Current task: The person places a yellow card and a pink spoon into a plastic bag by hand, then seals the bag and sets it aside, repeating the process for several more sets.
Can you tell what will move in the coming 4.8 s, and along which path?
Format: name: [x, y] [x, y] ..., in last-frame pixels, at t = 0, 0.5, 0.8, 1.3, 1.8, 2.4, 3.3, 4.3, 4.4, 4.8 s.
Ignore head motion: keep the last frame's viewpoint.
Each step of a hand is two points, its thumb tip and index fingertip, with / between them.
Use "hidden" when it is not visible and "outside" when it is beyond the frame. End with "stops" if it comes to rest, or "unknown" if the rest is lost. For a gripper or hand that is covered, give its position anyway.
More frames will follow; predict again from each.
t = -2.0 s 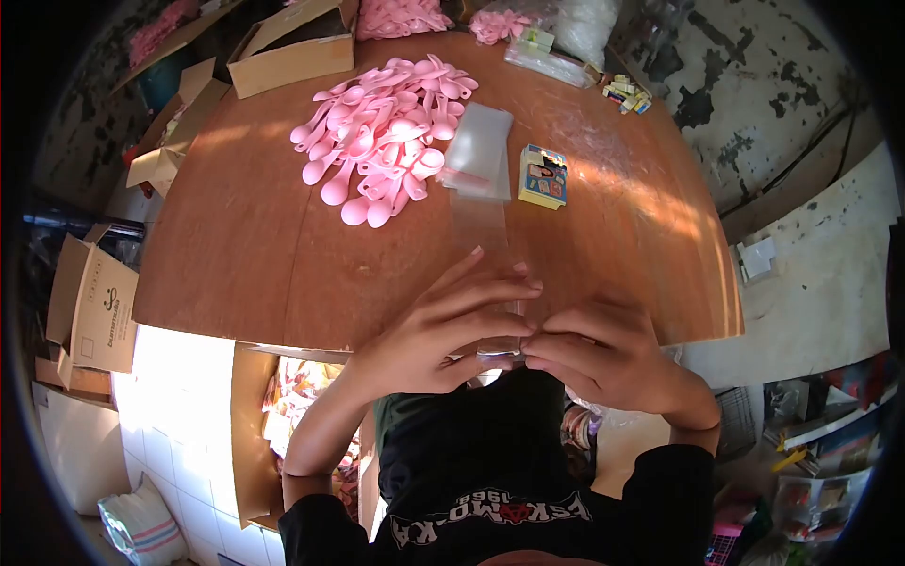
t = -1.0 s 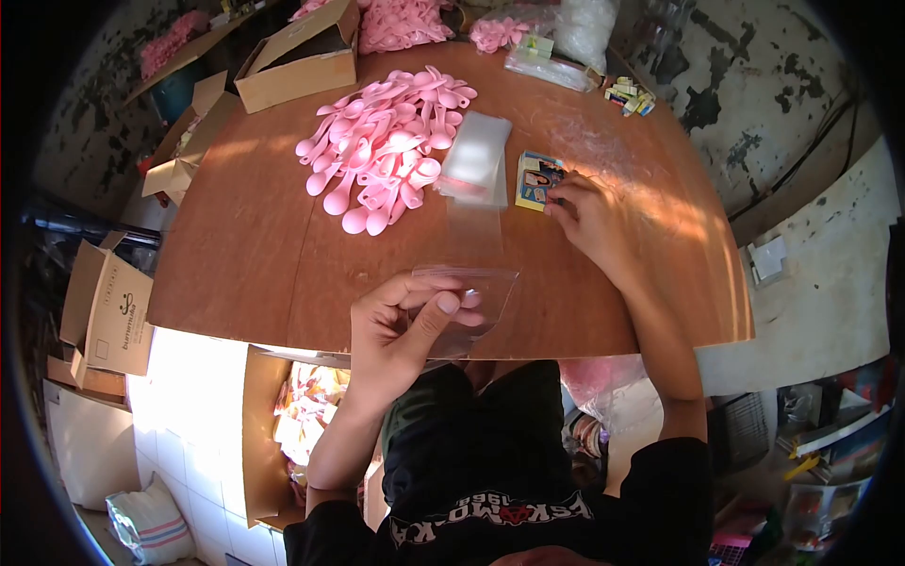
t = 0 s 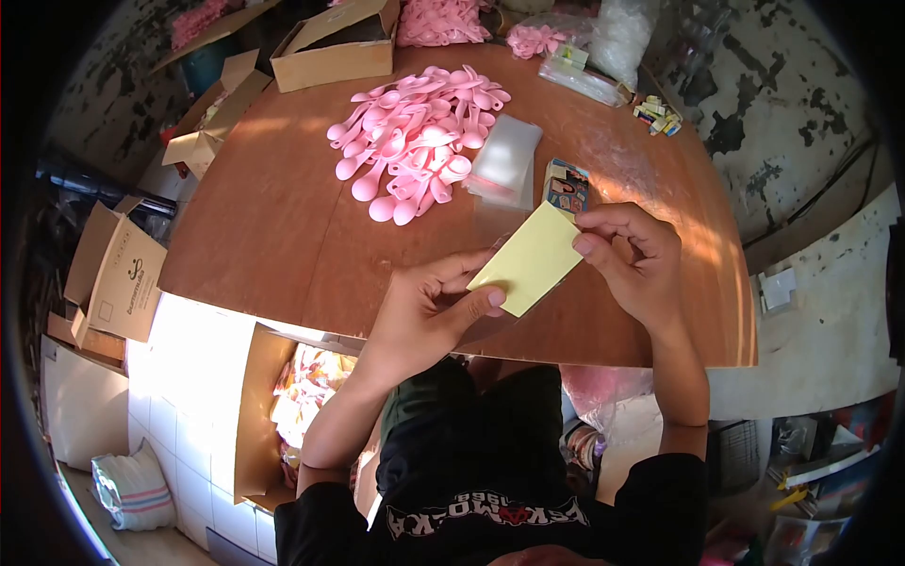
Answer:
clear plastic bag: [495, 290] [502, 312] [490, 329] [482, 293] [492, 284] [493, 283] [469, 293] [479, 293] [477, 289] [486, 279]
yellow printed card: [529, 259] [502, 307] [484, 320] [477, 285] [483, 290] [474, 300] [444, 338] [460, 335] [458, 331] [470, 325]
pink plastic spoon: hidden hidden hidden hidden hidden hidden hidden [513, 203] [509, 218] [491, 266]
left hand: [499, 288]/[498, 248] [521, 303]/[527, 267] [506, 300]/[511, 263] [490, 266]/[489, 240] [500, 250]/[502, 239] [495, 274]/[496, 235] [460, 317]/[453, 273] [477, 318]/[463, 262] [473, 315]/[457, 258] [490, 316]/[468, 256]
right hand: [578, 238]/[577, 223] [552, 301]/[541, 286] [543, 284]/[522, 278] [520, 270]/[505, 257] [516, 283]/[511, 268] [517, 268]/[504, 258] [469, 119]/[475, 117] [532, 187]/[543, 134] [521, 200]/[528, 149] [507, 229]/[496, 202]

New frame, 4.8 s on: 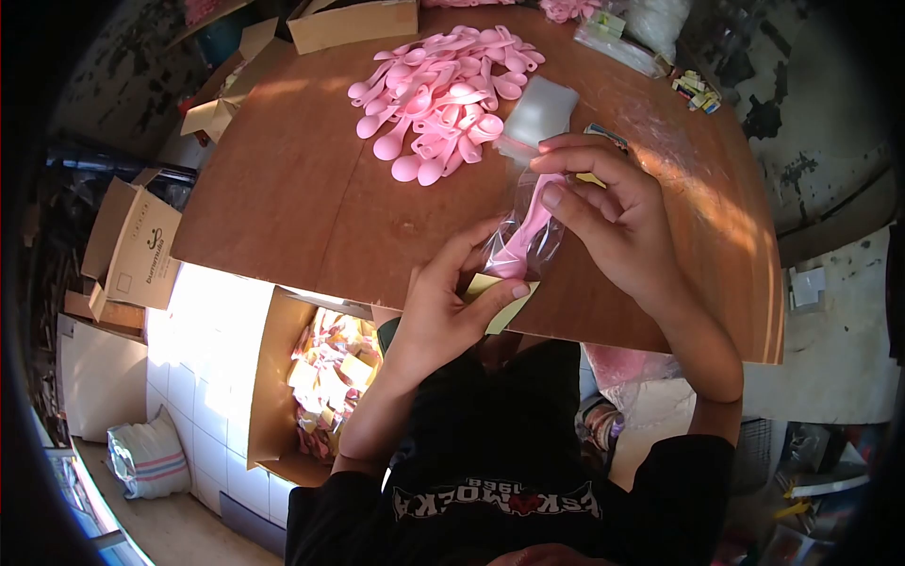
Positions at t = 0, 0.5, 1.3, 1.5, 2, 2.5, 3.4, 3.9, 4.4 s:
clear plastic bag: [519, 248] [595, 152] [566, 275] [586, 307] [565, 253] [565, 224] [556, 219] [558, 236] [555, 249]
yellow printed card: [499, 301] [594, 178] [551, 321] [554, 308] [561, 281] [568, 254] [551, 256] [555, 266] [550, 273]
pink plastic spoon: [526, 233] [578, 151] hidden hidden hidden hidden [540, 208] [540, 212] [537, 217]
left hand: [521, 289]/[499, 221] [535, 282]/[504, 193] [561, 265]/[573, 233] [561, 290]/[582, 269] [514, 244]/[515, 205] [562, 198]/[557, 165] [537, 201]/[545, 177] [526, 195]/[540, 175] [515, 202]/[535, 192]
right hand: [546, 193]/[535, 161] [628, 142]/[614, 122] [607, 243]/[605, 228] [627, 264]/[628, 262] [697, 161]/[704, 154] [570, 248]/[571, 204] [588, 206]/[580, 188] [597, 205]/[585, 191] [603, 220]/[590, 214]

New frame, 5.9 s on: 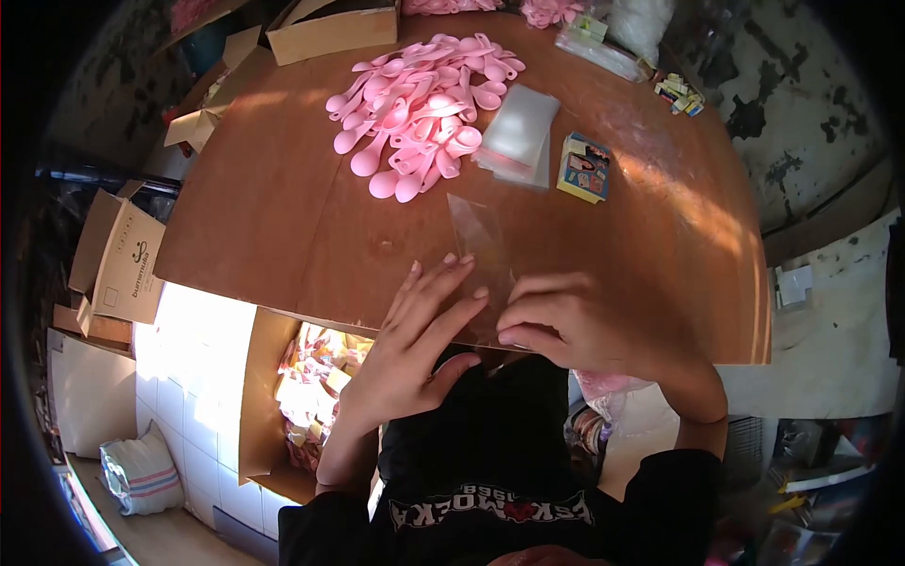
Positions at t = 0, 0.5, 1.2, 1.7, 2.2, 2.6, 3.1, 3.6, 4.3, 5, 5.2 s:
clear plastic bag: [484, 262] [505, 328] [490, 284] [506, 307] [520, 314] [491, 295] [434, 272] [432, 268] [487, 274] [537, 282] [533, 280]
yellow printed card: [584, 167] [585, 166] [616, 165] [552, 253] [524, 321] [481, 324] [416, 314] [413, 310] [467, 323] [519, 325] [522, 337]
pink plastic spoon: hidden hidden hidden hidden hidden hidden [489, 101] [515, 141] [573, 141] [568, 221] [544, 259]
left hand: [473, 338]/[470, 286] [496, 330]/[499, 315] [483, 264]/[475, 232] [508, 286]/[507, 245] [533, 305]/[540, 268] [522, 307]/[501, 236] [452, 301]/[438, 251] [447, 298]/[433, 249] [499, 301]/[484, 254] [550, 317]/[540, 264] [550, 312]/[541, 255]
right hand: [513, 332]/[514, 324] [587, 193]/[585, 168] [661, 172]/[662, 162] [597, 226]/[597, 210] [561, 327]/[547, 297] [528, 308]/[519, 296] [494, 104]/[489, 96] [537, 134]/[536, 132] [578, 129]/[580, 80] [589, 210]/[606, 147] [572, 235]/[571, 192]

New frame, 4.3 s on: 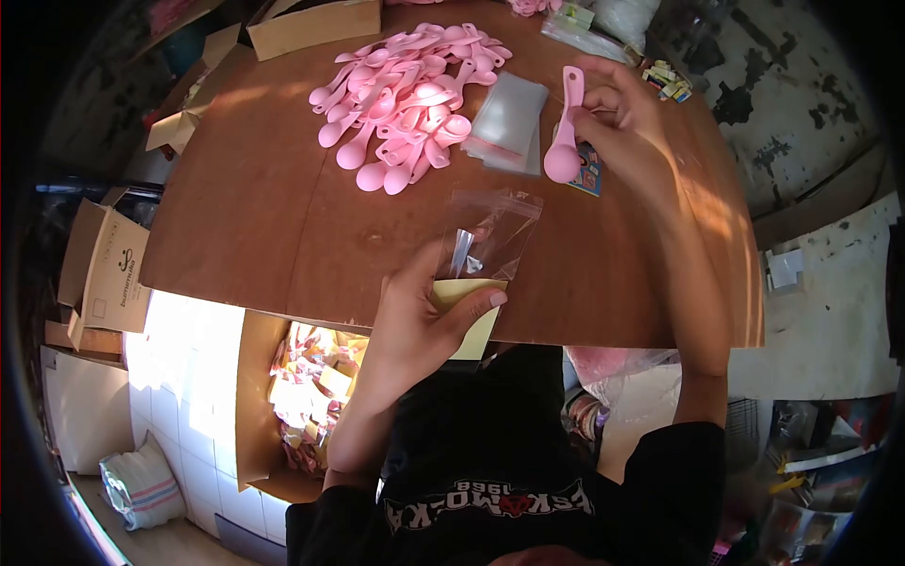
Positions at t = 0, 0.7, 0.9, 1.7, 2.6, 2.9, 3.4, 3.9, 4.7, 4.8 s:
clear plastic bag: [485, 266] [534, 272] [531, 270] [609, 178] [562, 352] [571, 319] [549, 286] [540, 218] [535, 257] [530, 263]
yellow printed card: [467, 317] [517, 317] [521, 329] hidden hidden [548, 376] [525, 322] [528, 309] [532, 290] [526, 295]
pink plastic spoon: [567, 127] [569, 209] [546, 249] [611, 191] [563, 299] [542, 342] [521, 285] [535, 220] [523, 246] [519, 244]
thin clear adhesive backing strip: hidden hidden hidden hidden [578, 325] [700, 266] [630, 141] hidden hidden hidden
left hand: [498, 293]/[481, 245] [550, 307]/[537, 254] [550, 303]/[539, 244] [556, 275]/[507, 178] [542, 331]/[558, 311] [540, 314]/[557, 286] [513, 250]/[516, 232] [535, 264]/[492, 169] [530, 253]/[514, 193] [526, 252]/[513, 193]
right hand: [573, 116]/[574, 66] [590, 198]/[606, 133] [574, 224]/[571, 179] [653, 183]/[645, 154] [603, 310]/[609, 306] [733, 262]/[729, 250] [644, 166]/[642, 129] [592, 199]/[592, 187] [566, 239]/[554, 210] [561, 242]/[548, 219]

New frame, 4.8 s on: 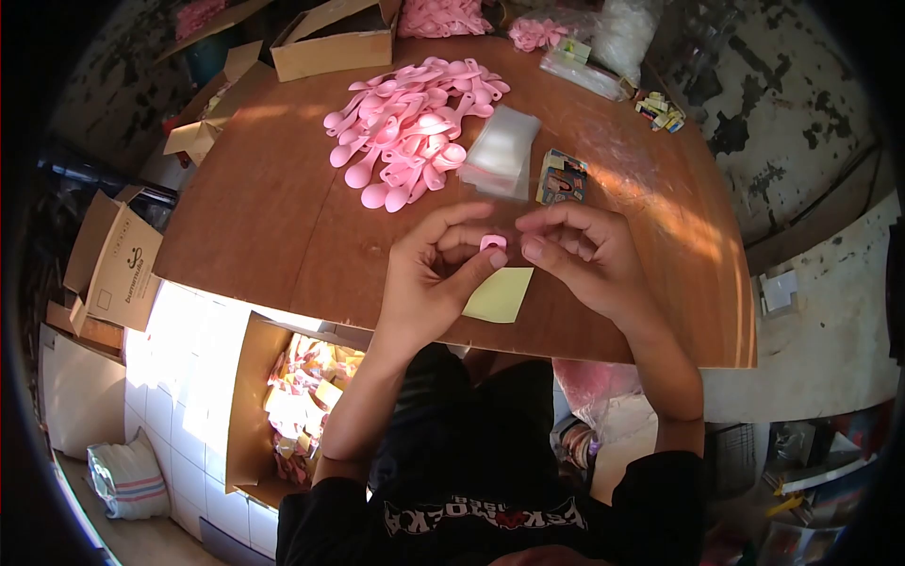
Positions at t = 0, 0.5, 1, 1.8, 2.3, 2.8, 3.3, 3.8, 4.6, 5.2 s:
clear plastic bag: hidden hidden hidden [508, 149] [513, 145] [496, 148] [435, 216] [386, 304] [436, 246] [469, 272]
yellow printed card: [563, 178] [563, 178] [563, 178] [563, 178] [563, 178] [563, 178] [563, 178] [563, 178] [563, 178] [493, 239]
left hand: [499, 257]/[489, 206] [479, 232]/[490, 220] [480, 246]/[489, 228] [491, 274]/[489, 245] [336, 410]/[329, 371] [445, 425]/[463, 399] [420, 312]/[423, 265] [402, 323]/[396, 299] [443, 250]/[436, 216] [490, 264]/[489, 224]
right hand: [527, 246]/[519, 229] [531, 240]/[522, 226] [543, 248]/[532, 238] [530, 272]/[526, 257] [522, 190]/[516, 178] [509, 173]/[512, 166] [468, 265]/[463, 257] [502, 223]/[505, 204] [613, 173]/[610, 170] [532, 213]/[532, 209]

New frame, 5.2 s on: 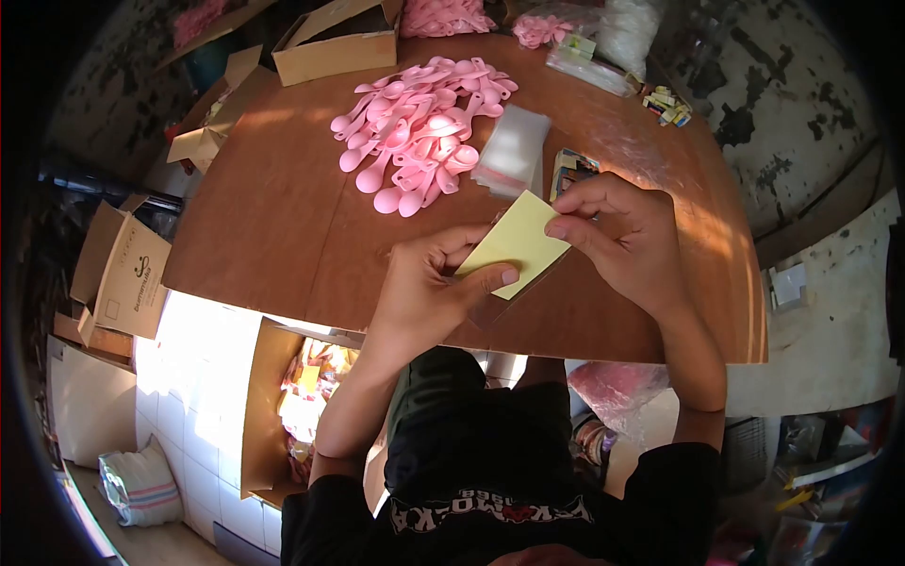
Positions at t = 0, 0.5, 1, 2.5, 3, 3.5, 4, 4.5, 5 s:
clear plastic bag: [495, 283] [511, 256] [492, 247] [461, 259] [450, 252] [505, 246] [523, 236] [610, 172] [618, 179]
yellow printed card: [515, 246] [503, 272] [491, 266] [460, 287] [450, 275] [490, 276] [502, 276] [577, 198] [582, 209]
pink plastic spoon: hidden hidden hidden [465, 123] [493, 93] [554, 165] [531, 223] [611, 167] [621, 196]
left hand: [512, 271]/[509, 230] [527, 250]/[526, 209] [500, 231]/[500, 209] [479, 271]/[468, 236] [471, 258]/[461, 226] [510, 270]/[503, 233] [526, 273]/[512, 228] [550, 267]/[537, 203] [589, 245]/[572, 187]
right hand: [555, 221]/[554, 215] [545, 269]/[528, 245] [518, 241]/[510, 225] [468, 130]/[453, 115] [520, 80]/[508, 71] [600, 123]/[582, 104] [552, 189]/[546, 175] [635, 141]/[629, 121] [622, 151]/[615, 113]

